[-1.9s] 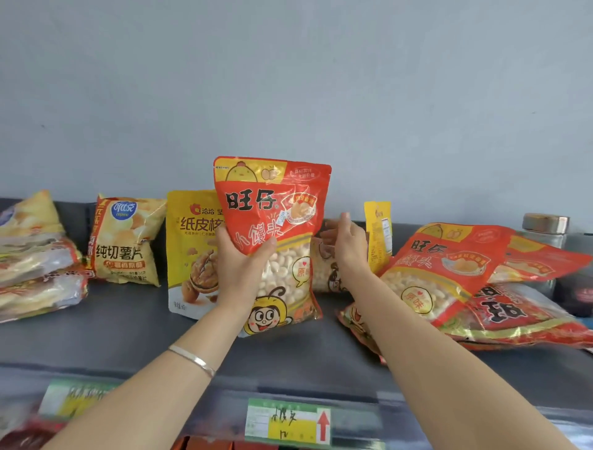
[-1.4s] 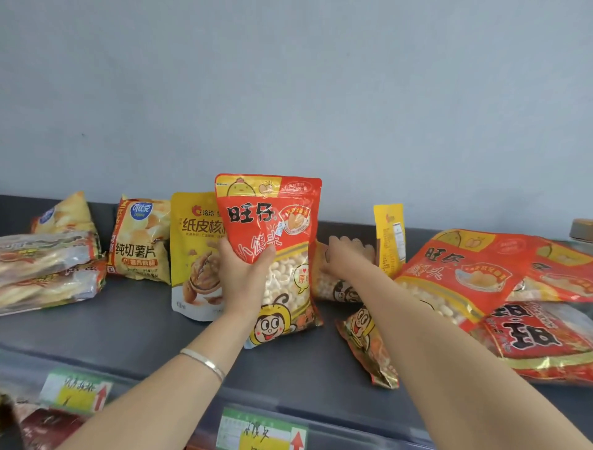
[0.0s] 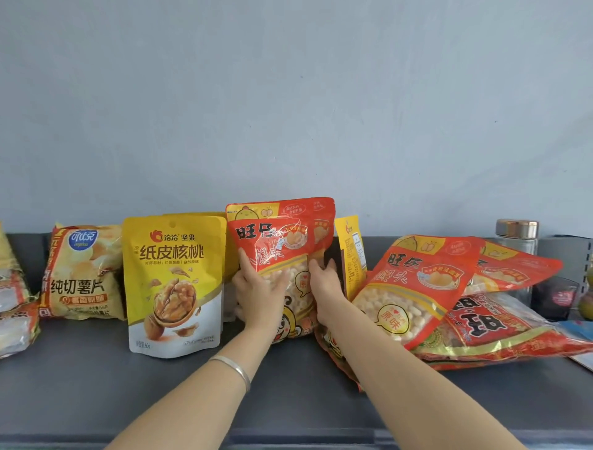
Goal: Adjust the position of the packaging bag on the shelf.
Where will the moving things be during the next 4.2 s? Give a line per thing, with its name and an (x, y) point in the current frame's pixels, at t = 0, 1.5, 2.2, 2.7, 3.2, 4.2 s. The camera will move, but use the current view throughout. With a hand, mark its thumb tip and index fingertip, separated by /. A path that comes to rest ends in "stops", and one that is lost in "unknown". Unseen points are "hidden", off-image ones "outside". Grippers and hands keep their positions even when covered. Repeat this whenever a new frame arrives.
red mini-bun snack pouch with bee cartoon: (408, 295) (400, 298) (404, 304) (284, 284) (286, 275) (278, 209)
red mini-bun snack pouch with boy cartoon: (508, 268) (508, 268) (508, 268) (508, 268) (508, 268) (476, 277)
left hand: (284, 265)/(238, 249) (352, 359)/(347, 317) (349, 351)/(340, 338) (291, 346)/(243, 270) (297, 337)/(270, 275) (436, 321)/(426, 281)
right hand: (315, 258)/(334, 259) (398, 308)/(414, 276) (451, 295)/(442, 293) (298, 279)/(331, 263) (300, 301)/(326, 270) (448, 277)/(512, 266)

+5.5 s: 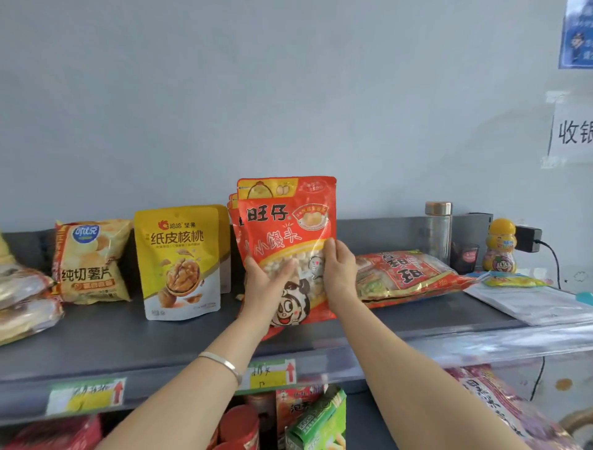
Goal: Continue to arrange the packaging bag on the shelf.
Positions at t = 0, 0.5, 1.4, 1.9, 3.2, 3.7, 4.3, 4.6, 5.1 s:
red mini-bun snack pouch with boy cartoon: (288, 252) (273, 267) (281, 271) (274, 275) (274, 275) (274, 275) (274, 275) (274, 275) hidden
red Want Want snow rice cracker bag: (406, 276) (406, 276) (406, 276) (403, 275) (425, 219) (243, 157) outside outside outside
left hand: (298, 257)/(262, 243) (293, 291)/(251, 248) (294, 294)/(285, 260) (378, 289)/(372, 258) (411, 252)/(415, 243) (243, 189)/(238, 176) outside outside outside
right hand: (331, 239)/(326, 258) (316, 277)/(308, 293) (333, 267)/(332, 268) (394, 263)/(394, 259) (447, 238)/(445, 240) (298, 172)/(338, 213) outside/(21, 264) outside outside

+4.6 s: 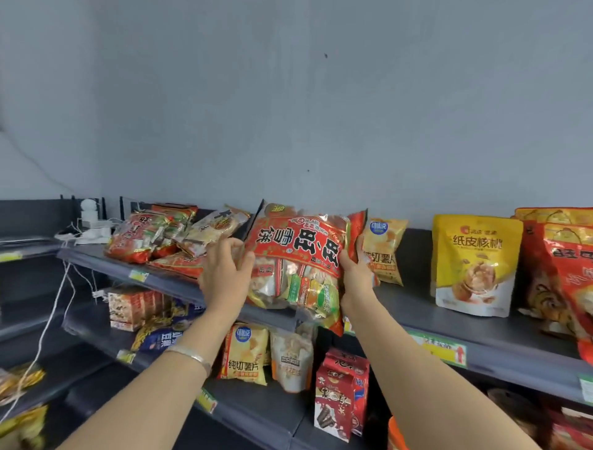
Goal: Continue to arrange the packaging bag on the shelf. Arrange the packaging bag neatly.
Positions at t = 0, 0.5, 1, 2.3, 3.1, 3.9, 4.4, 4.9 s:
red Want Want snow rice cracker bag: (301, 263) (217, 320) (161, 316) (168, 234) (202, 238) (198, 246) (190, 245) (195, 252)
clear bag of large snow rice crackers: (215, 229) (215, 229) (215, 229) (215, 229) (215, 229) (216, 221) (229, 211) (266, 204)
left hand: (249, 250)/(240, 242) (208, 257)/(184, 252) (137, 259)/(119, 255) (125, 202)/(120, 205) (177, 224)/(179, 212) (191, 223)/(194, 212) (203, 227)/(204, 206) (240, 225)/(244, 211)
right hand: (338, 249)/(337, 246) (209, 258)/(206, 261) (149, 258)/(150, 260) (165, 213)/(175, 212) (193, 210)/(202, 210) (213, 216)/(232, 214) (220, 218)/(237, 219) (262, 205)/(279, 206)

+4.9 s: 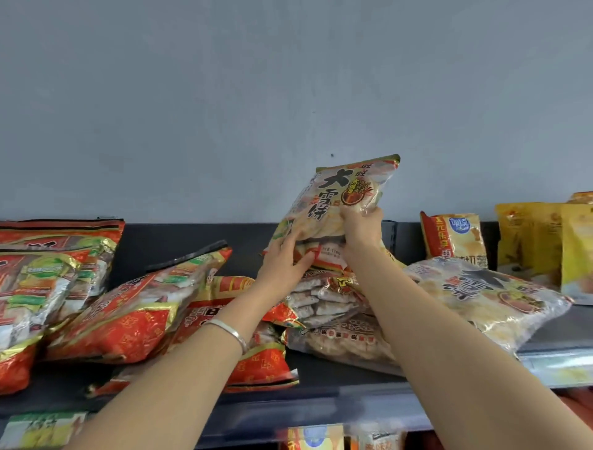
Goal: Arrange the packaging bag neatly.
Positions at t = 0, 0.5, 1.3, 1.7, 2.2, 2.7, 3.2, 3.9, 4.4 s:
clear bag of large snow rice crackers: (335, 206) (405, 223) (447, 253) (431, 256) stops
red Want Want snow rice cracker bag: (320, 297) (320, 297) (320, 297) (320, 297) (313, 294) (309, 296) (311, 278) (277, 259) (303, 248)
left hand: (313, 249)/(301, 222) (378, 261)/(368, 242) (378, 253)/(387, 261) (305, 269)/(311, 268) (307, 333)/(302, 278) (295, 334)/(300, 278) (277, 265)/(290, 257) (233, 252)/(235, 259) (278, 256)/(280, 259)
right hand: (340, 209)/(359, 208) (395, 234)/(444, 228) (398, 252)/(392, 253) (334, 259)/(334, 262) (308, 299)/(302, 284) (330, 289)/(336, 275) (328, 287)/(336, 257) (296, 254)/(307, 256) (294, 225)/(313, 235)

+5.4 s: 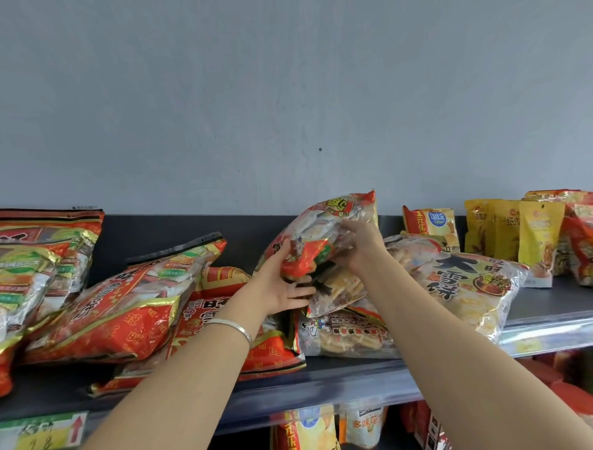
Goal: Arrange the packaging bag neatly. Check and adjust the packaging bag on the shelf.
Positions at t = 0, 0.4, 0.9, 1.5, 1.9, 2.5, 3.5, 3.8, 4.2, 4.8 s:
red Want Want snow rice cracker bag: (317, 237) (330, 229) (286, 192) (284, 219) (292, 221) (286, 218) (329, 178) (339, 188) (297, 201) (238, 234)
yellow and red potato chip bag: (221, 281) (221, 281) (221, 281) (221, 281) (221, 281) (218, 279) (273, 239) (274, 210) (216, 184) (128, 236)
left hand: (292, 240)/(307, 271) (317, 230)/(326, 241) (266, 204)/(258, 184) (254, 194)/(260, 184) (264, 194)/(258, 170) (263, 284)/(266, 260) (268, 207)/(264, 199) (255, 175)/(249, 172) (181, 152)/(182, 153) (57, 213)/(66, 222)
right hand: (337, 225)/(344, 223) (376, 235)/(378, 217) (345, 213)/(369, 199) (296, 221)/(340, 168) (303, 211)/(323, 201) (298, 212)/(322, 208) (346, 170)/(371, 172) (357, 178)/(381, 182) (314, 189)/(333, 196) (250, 234)/(265, 229)

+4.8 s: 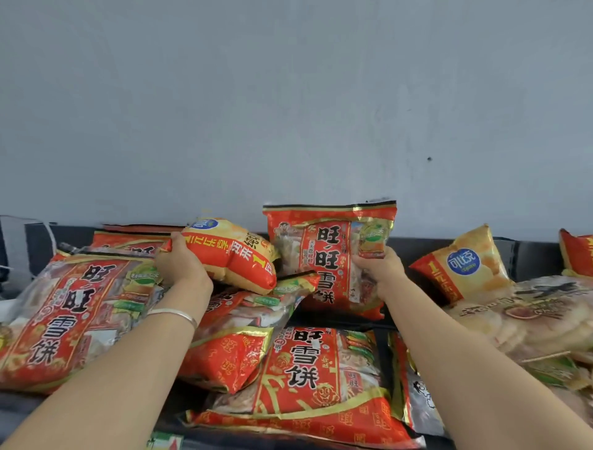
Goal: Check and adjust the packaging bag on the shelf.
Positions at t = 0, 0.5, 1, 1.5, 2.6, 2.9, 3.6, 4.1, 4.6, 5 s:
red Want Want snow rice cracker bag: (243, 329) (243, 329) (243, 329) (243, 329) (243, 329) (243, 329) (237, 333) (233, 312) (286, 276) (293, 280)
red Want Want snow rice cracker bag: (331, 257) (309, 271) (319, 276) (319, 276) (319, 276) (319, 276) (319, 276) (319, 276) hidden hidden
yellow and red potato chip bag: (227, 254) (217, 257) (293, 227) (467, 218) (584, 248) stops
left hand: (174, 232)/(180, 240) (175, 232)/(169, 225) (239, 196)/(240, 194) (435, 242)/(407, 237) (561, 271)/(562, 274) (467, 259)/(460, 258) (253, 286)/(253, 271) (232, 274)/(227, 245) (273, 282)/(247, 273) (285, 296)/(245, 272)
right hand: (344, 257)/(360, 252) (327, 275)/(343, 274) (329, 208)/(341, 219) (488, 198)/(538, 189) outside/(588, 234) (486, 257)/(476, 248) (280, 274)/(299, 293) (280, 276)/(281, 264) (337, 241)/(337, 240) (316, 281)/(340, 255)

